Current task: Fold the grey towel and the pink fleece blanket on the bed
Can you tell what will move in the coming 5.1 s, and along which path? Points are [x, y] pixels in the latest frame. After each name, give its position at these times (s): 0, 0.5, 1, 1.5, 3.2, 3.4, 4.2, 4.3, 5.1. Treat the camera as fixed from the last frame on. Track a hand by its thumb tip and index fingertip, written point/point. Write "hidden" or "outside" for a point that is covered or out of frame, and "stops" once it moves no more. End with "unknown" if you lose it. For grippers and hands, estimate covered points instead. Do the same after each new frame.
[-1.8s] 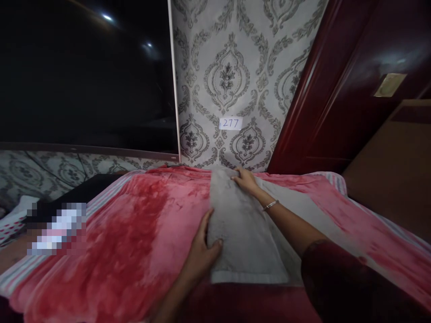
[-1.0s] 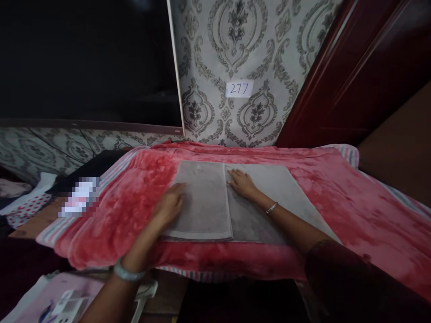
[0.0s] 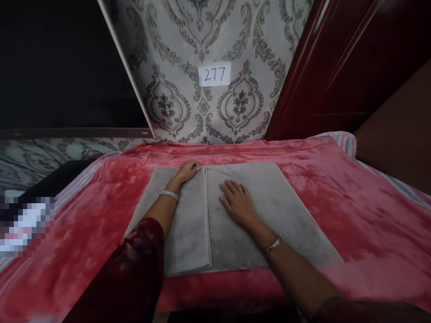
grey towel: [224, 217] [227, 212] [218, 213] [209, 209] [176, 231] [177, 227] [177, 228] [176, 226] [180, 224]
left hand: [198, 170]/[199, 170] [208, 170]/[202, 169] [208, 166]/[200, 169] [204, 164]/[201, 163] [161, 206]/[162, 194] [156, 209]/[158, 198] [150, 210]/[142, 217] [146, 212]/[139, 217] [162, 182]/[157, 171]
right hand: [222, 197]/[220, 187] [197, 260]/[185, 232] [201, 275]/[184, 269] [300, 210]/[295, 203] [216, 207]/[212, 201] [232, 213]/[228, 206] [234, 216]/[229, 207] [235, 215]/[230, 207] [216, 204]/[222, 215]

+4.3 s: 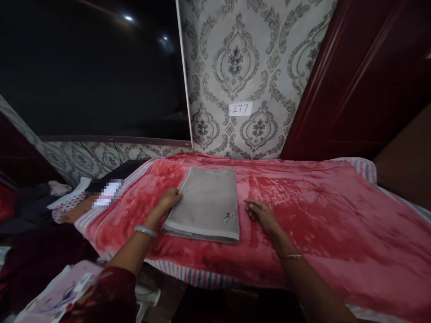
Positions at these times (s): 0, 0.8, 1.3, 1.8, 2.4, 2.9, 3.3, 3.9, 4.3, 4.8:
left hand: [182, 195]/[178, 196] [194, 177]/[191, 170] [194, 177]/[196, 166] [191, 191]/[191, 180] [187, 194]/[184, 185] [194, 209]/[193, 195] [183, 220]/[188, 208] [179, 218]/[184, 210] [178, 218]/[183, 209] [182, 202]/[188, 198]
right hand: [248, 205]/[245, 202] [234, 197]/[238, 207] [233, 202]/[233, 205] [216, 179]/[216, 170] [207, 177]/[206, 170] [192, 180]/[192, 173] [193, 180]/[193, 172] [186, 222]/[185, 206] [188, 243]/[187, 221] [205, 234]/[202, 217]

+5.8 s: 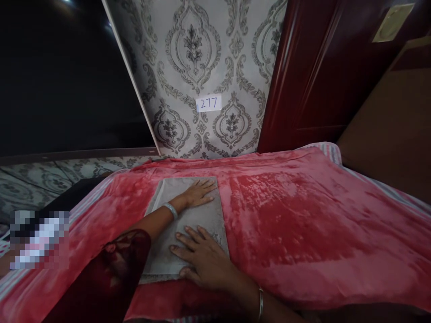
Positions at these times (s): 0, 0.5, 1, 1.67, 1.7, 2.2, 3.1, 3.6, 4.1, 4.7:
grey towel: [187, 224] [187, 224] [187, 224] [187, 224] [187, 224] [187, 224] [175, 224] [214, 213] [237, 243] [240, 252]
left hand: [213, 199]/[218, 188] [212, 197]/[214, 184] [188, 234]/[191, 212] [175, 278]/[176, 254] [174, 278]/[175, 256] [167, 283]/[170, 263] [142, 260]/[125, 246] [153, 213]/[152, 198] [166, 274]/[177, 258] [225, 202]/[217, 188]
right hand: [177, 278]/[170, 249] [180, 288]/[169, 261] [186, 316]/[176, 274] [170, 205]/[169, 190] [168, 204]/[168, 190] [168, 192]/[168, 184] [185, 165]/[186, 162] [264, 151]/[264, 146] [316, 229]/[305, 227] [246, 195]/[247, 181]

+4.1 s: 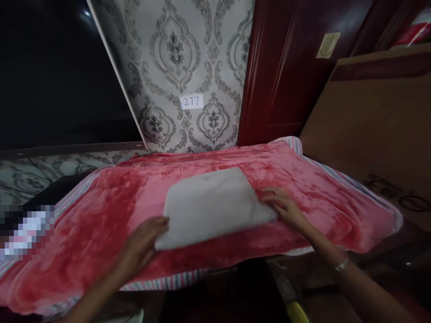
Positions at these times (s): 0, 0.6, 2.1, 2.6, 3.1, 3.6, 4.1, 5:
left hand: [156, 239]/[165, 227] [206, 186]/[200, 176] [198, 202]/[191, 190] [208, 211]/[203, 196] [215, 228]/[208, 207] [184, 220]/[183, 209] [203, 189]/[198, 181] [178, 186]/[175, 183]
right hand: [270, 197]/[264, 198] [224, 180]/[225, 169] [227, 185]/[225, 177] [232, 200]/[229, 189] [235, 214]/[232, 200] [236, 211]/[232, 198] [219, 183]/[221, 175] [221, 184]/[221, 176]

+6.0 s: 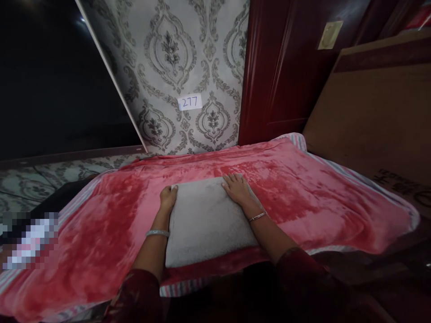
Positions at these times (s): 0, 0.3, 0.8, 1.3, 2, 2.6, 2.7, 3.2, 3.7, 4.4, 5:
left hand: [177, 186]/[176, 191] [177, 186]/[176, 192] [178, 187]/[177, 191] [182, 187]/[179, 190] [181, 200]/[181, 197] [179, 201]/[180, 196] [179, 201]/[179, 196] [180, 200]/[178, 195] [180, 200]/[178, 196] [180, 200]/[179, 195] [218, 186]/[221, 176]
right hand: [223, 184]/[223, 177] [223, 184]/[223, 177] [223, 216]/[217, 199] [229, 248]/[219, 224] [210, 287]/[192, 258] [184, 293]/[170, 259] [189, 289]/[174, 255] [240, 236]/[236, 217] [233, 195]/[235, 179] [258, 255]/[255, 226] [243, 222]/[246, 203]

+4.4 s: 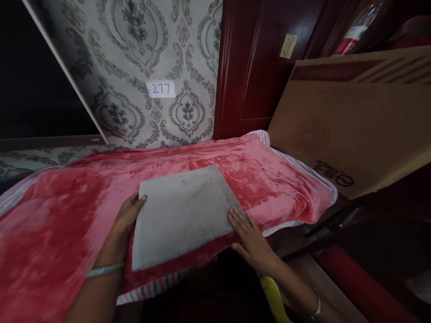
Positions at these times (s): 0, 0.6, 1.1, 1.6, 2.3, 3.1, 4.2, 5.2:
left hand: [151, 198]/[149, 193] [193, 180]/[195, 170] [218, 177]/[215, 169] [218, 176]/[216, 167] [243, 226]/[249, 214] [219, 181]/[214, 170] [203, 229]/[202, 207] [144, 189]/[136, 185]
right hand: [230, 242]/[228, 215] [217, 213]/[219, 195] [219, 222]/[221, 202] [233, 232]/[229, 211] [245, 216]/[242, 199] [225, 212]/[225, 197] [227, 212]/[226, 198] [223, 177]/[221, 181]

